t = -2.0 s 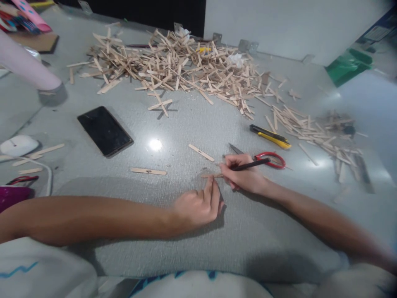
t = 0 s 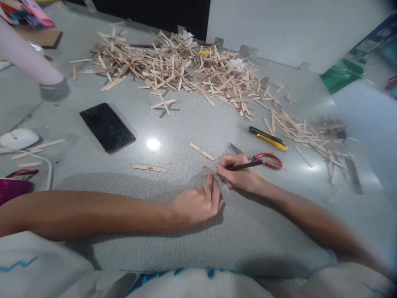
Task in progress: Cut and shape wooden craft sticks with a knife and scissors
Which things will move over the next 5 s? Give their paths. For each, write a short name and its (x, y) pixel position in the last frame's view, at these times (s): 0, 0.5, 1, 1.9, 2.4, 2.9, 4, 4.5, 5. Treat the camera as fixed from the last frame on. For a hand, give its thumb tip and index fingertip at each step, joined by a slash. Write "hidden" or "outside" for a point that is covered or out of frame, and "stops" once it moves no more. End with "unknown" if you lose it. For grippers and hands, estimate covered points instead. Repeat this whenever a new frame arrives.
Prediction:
black pen: (244, 166) (243, 166) (244, 166) (244, 165) (243, 166) (242, 166) (205, 102) stops
yellow and black utility knife: (268, 138) (268, 138) (268, 138) (268, 138) (268, 138) (268, 138) (268, 138) (267, 137) (267, 121)
wooden craft stick: (211, 174) (211, 174) (211, 173) (211, 175) (211, 175) (210, 174) (216, 173) (217, 171) (219, 168)
left hand: (222, 198)/(214, 180) (222, 197)/(216, 181) (222, 197)/(215, 180) (223, 198)/(215, 181) (222, 197)/(215, 181) (221, 198)/(215, 180) (220, 198)/(215, 180) (222, 196)/(221, 177) (221, 195)/(221, 175)
right hand: (213, 166)/(226, 176) (211, 166)/(226, 177) (215, 166)/(227, 177) (212, 167)/(225, 177) (212, 167)/(225, 178) (212, 169)/(227, 179) (259, 131)/(250, 125) (263, 138)/(268, 141) (267, 133)/(268, 134)

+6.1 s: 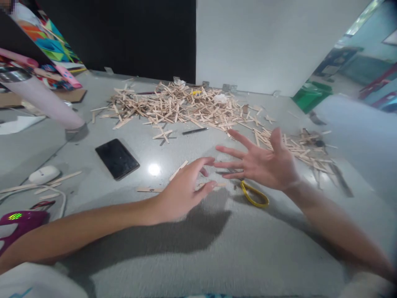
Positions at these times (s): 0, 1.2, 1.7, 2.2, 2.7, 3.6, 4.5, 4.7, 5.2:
left hand: (215, 181)/(216, 162) (220, 193)/(214, 196) (226, 201)/(198, 191) (214, 190)/(214, 192) (227, 202)/(202, 193) (214, 177)/(211, 180) (202, 155)/(184, 164) (189, 150)/(192, 153) (192, 150)/(193, 155)
right hand: (270, 122)/(226, 130) (269, 148)/(218, 142) (244, 169)/(211, 150) (259, 150)/(224, 137) (234, 177)/(210, 154) (245, 151)/(225, 140) (236, 148)/(231, 148) (240, 148)/(243, 148) (251, 139)/(245, 123)

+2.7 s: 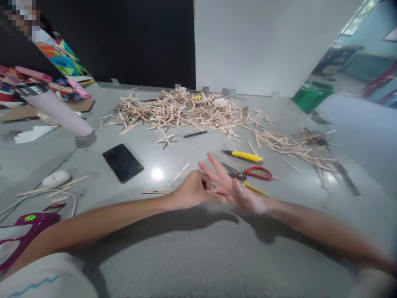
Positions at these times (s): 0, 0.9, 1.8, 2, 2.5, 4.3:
left hand: (228, 202)/(203, 193) (214, 177)/(212, 180) (203, 156)/(186, 166) (191, 152)/(193, 155) (194, 152)/(195, 157) unknown
right hand: (233, 175)/(210, 155) (243, 150)/(224, 141) (236, 149)/(232, 149) (241, 149)/(244, 149) (251, 140)/(244, 125) unknown

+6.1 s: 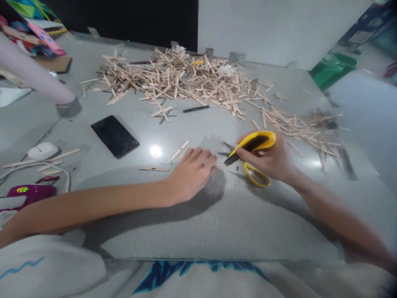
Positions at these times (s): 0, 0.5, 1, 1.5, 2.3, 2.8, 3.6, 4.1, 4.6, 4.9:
yellow and black utility knife: (251, 145) (259, 159) (253, 168) (252, 170) (250, 168) (250, 170) (250, 176) (249, 178) stops
left hand: (214, 166)/(215, 161) (208, 177)/(215, 167) (211, 180)/(218, 172) (214, 182)/(222, 167) (215, 183)/(223, 167) (217, 187)/(228, 172) stops
right hand: (233, 151)/(237, 150) (229, 154)/(229, 155) (224, 157)/(226, 159) (223, 162)/(223, 163) (221, 161)/(221, 162) (221, 161)/(221, 164) (222, 165)/(223, 167) (223, 164)/(223, 169) stops

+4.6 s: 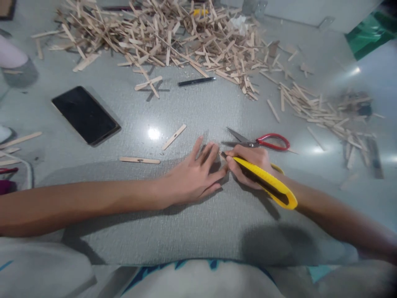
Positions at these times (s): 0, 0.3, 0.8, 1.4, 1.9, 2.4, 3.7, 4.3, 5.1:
yellow and black utility knife: (262, 180) (263, 180) (267, 175) (267, 170) (265, 170) (264, 174) (265, 177) (299, 178) (304, 124)
wooden craft stick: (223, 161) (223, 160) (224, 160) (223, 159) (222, 159) (223, 160) (223, 163) (215, 162) (216, 140)
left hand: (219, 185)/(229, 166) (218, 184)/(230, 165) (217, 187)/(230, 167) (218, 188)/(229, 169) (217, 189)/(229, 169) (218, 189)/(231, 170) (211, 183)/(232, 170) (212, 166)/(204, 175) (211, 141)/(208, 144)
right hand: (228, 159)/(227, 165) (230, 159)/(229, 166) (231, 158)/(231, 164) (229, 156)/(230, 161) (228, 155)/(229, 160) (228, 156)/(229, 163) (231, 161)/(231, 166) (236, 180)/(230, 171) (299, 137)/(283, 96)

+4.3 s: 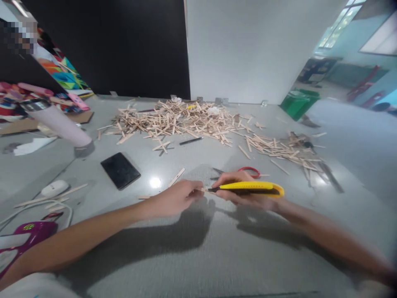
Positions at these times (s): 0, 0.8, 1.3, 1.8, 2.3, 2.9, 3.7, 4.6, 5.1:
yellow and black utility knife: (249, 189) (241, 159) (238, 190) (235, 193) (232, 196) (236, 200) (236, 200) (235, 198) (231, 196)
wooden craft stick: (205, 190) (203, 174) (211, 192) stops
left hand: (203, 193)/(199, 202) (200, 175)/(199, 178) (204, 195)/(197, 202) stops
right hand: (215, 196)/(213, 193) (238, 166)/(233, 147) (238, 194)/(241, 194) unknown

